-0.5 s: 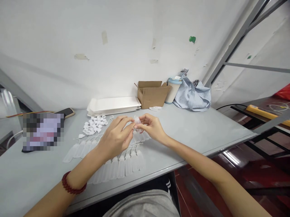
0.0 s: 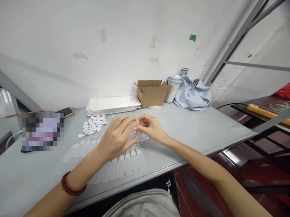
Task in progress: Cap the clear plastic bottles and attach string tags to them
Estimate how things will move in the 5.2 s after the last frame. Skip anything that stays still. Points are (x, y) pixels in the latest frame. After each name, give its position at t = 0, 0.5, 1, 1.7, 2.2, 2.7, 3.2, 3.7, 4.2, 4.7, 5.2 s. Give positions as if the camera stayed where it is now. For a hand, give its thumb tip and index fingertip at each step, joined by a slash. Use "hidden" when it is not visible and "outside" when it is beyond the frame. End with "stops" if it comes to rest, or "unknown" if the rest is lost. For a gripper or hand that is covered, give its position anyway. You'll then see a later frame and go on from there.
clear plastic bottle: (137, 125) (143, 140) (149, 159) (146, 159) (146, 156) stops
clear plastic bottle: (154, 108) (154, 108) (154, 108) (154, 108) (154, 108) (154, 109) (151, 113) (136, 122) (135, 124) (135, 124) (134, 127)
white nozzle with string: hidden hidden hidden hidden hidden hidden (112, 116) (120, 120) (125, 122) (127, 123) (132, 123)
left hand: (137, 133)/(140, 122) (143, 145)/(145, 132) (149, 169)/(154, 155) (149, 165)/(145, 155) (119, 121)/(119, 121) (118, 123)/(115, 124) (116, 110)/(113, 113) (122, 112)/(118, 117) (127, 117)/(124, 119) (132, 122)/(129, 121) (135, 125)/(133, 120)
right hand: (132, 130)/(137, 122) (142, 138)/(139, 125) (155, 148)/(148, 140) (150, 127)/(149, 125) (158, 110)/(156, 106) (154, 113)/(151, 109) (152, 114)/(151, 112) (136, 124)/(136, 118) (135, 127)/(134, 121) (134, 128)/(135, 123) (131, 134)/(130, 122)

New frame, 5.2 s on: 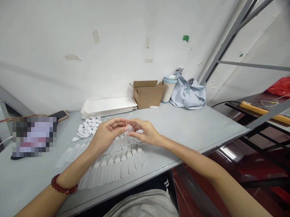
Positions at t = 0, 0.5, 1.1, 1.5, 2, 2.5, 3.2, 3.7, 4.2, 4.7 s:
clear plastic bottle: (130, 129) (132, 128) (140, 138) (151, 158) (149, 158) (148, 156) stops
clear plastic bottle: (154, 107) (154, 107) (154, 107) (154, 107) (154, 107) (154, 107) (152, 110) (137, 113) (127, 120) (128, 122)
white nozzle with string: (128, 125) (132, 122) (138, 128) (141, 135) (143, 142) (145, 149) stops
white nozzle with string: hidden hidden hidden hidden hidden hidden hidden (115, 117) (127, 121) (129, 121)
left hand: (130, 127)/(128, 122) (131, 134)/(134, 123) (140, 144)/(143, 132) (153, 164)/(154, 153) (151, 163)/(150, 155) (116, 124)/(118, 123) (107, 123)/(109, 122) (112, 123)/(117, 119) (120, 128)/(129, 122) (121, 129)/(132, 121)
right hand: (127, 136)/(126, 124) (129, 129)/(129, 121) (150, 101)/(144, 114) (155, 97)/(149, 109) (153, 99)/(150, 108) (151, 110)/(149, 105) (156, 111)/(151, 108) (142, 115)/(139, 111) (134, 125)/(128, 118) (132, 127)/(127, 120)

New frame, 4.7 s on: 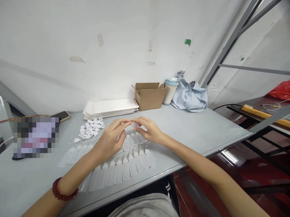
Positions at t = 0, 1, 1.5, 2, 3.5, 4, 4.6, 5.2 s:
white bottle cap: hidden (101, 124) (105, 121) (123, 126) (128, 128) (128, 127) (128, 129) (129, 130)
left hand: (123, 131)/(135, 123) (100, 125)/(104, 124) (106, 122)/(105, 123) (126, 128)/(128, 130) (130, 128)/(130, 136) (130, 129)/(130, 129) (131, 131)/(128, 138) (131, 130)/(126, 142)
right hand: (135, 129)/(129, 121) (135, 126)/(134, 123) (136, 126)/(134, 123) (135, 129)/(130, 125) (134, 130)/(135, 127) (133, 130)/(134, 124) (135, 128)/(135, 128) (135, 129)/(134, 127)

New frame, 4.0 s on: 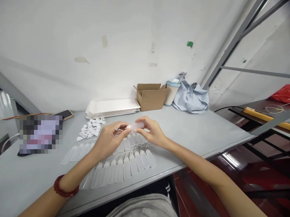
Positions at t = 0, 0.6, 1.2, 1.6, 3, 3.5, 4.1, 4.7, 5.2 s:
clear plastic bottle: (138, 125) (138, 127) (138, 128) (138, 128) (147, 117) (147, 117) (147, 117) (147, 117) hidden
clear plastic bottle: hidden hidden hidden hidden (152, 133) (151, 125) (139, 127) stops
white bottle cap: (129, 127) (130, 128) (131, 129) (132, 129) (143, 116) (143, 116) (143, 116) (143, 116) hidden
white bottle cap: hidden hidden hidden hidden (105, 124) (115, 122) (126, 125) (130, 128) (131, 128)
left hand: (132, 128)/(132, 129) (133, 131)/(129, 138) (132, 130)/(128, 141) (132, 128)/(128, 142) (105, 125)/(107, 125) (117, 122)/(115, 122) (128, 126)/(128, 123) (133, 129)/(132, 129) (133, 128)/(133, 132)
right hand: (135, 129)/(136, 123) (136, 128)/(136, 128) (136, 128)/(136, 127) (136, 133)/(136, 128) (151, 127)/(153, 127) (153, 127)/(155, 127) (138, 129)/(134, 129) (137, 126)/(134, 128) (138, 123)/(138, 125)

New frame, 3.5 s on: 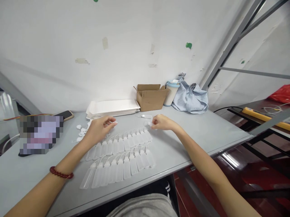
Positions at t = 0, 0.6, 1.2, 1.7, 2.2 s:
clear plastic bottle: (151, 125) (139, 127) (137, 128) (137, 128) (139, 130)
white bottle cap: (115, 122) (126, 125) (131, 128) (131, 128) (133, 130)
left hand: (117, 122)/(115, 123) (129, 126)/(128, 123) (133, 129)/(133, 129) (133, 128)/(133, 132) (135, 132)/(135, 136)
right hand: (153, 128)/(155, 128) (138, 129)/(134, 129) (137, 126)/(134, 128) (138, 123)/(138, 125) (138, 123)/(140, 126)

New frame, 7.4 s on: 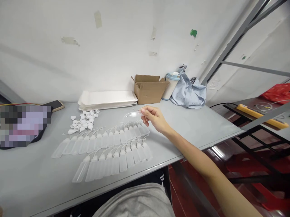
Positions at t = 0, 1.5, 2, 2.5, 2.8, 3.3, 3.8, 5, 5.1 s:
clear plastic bottle: (136, 114) (136, 113) (136, 115) (135, 116) (131, 120) (130, 125) (130, 119) (144, 112) (144, 112)
white bottle cap: (133, 115) (133, 114) (133, 115) (131, 117) (126, 121) (125, 126) (122, 121) (140, 111) (140, 111)
right hand: (141, 109)/(140, 115) (141, 109)/(140, 115) (141, 109)/(140, 115) (138, 111)/(138, 117) (134, 116)/(133, 120) (130, 121)/(134, 127) (134, 113)/(141, 121) (144, 127)/(150, 128) (145, 127)/(151, 128)

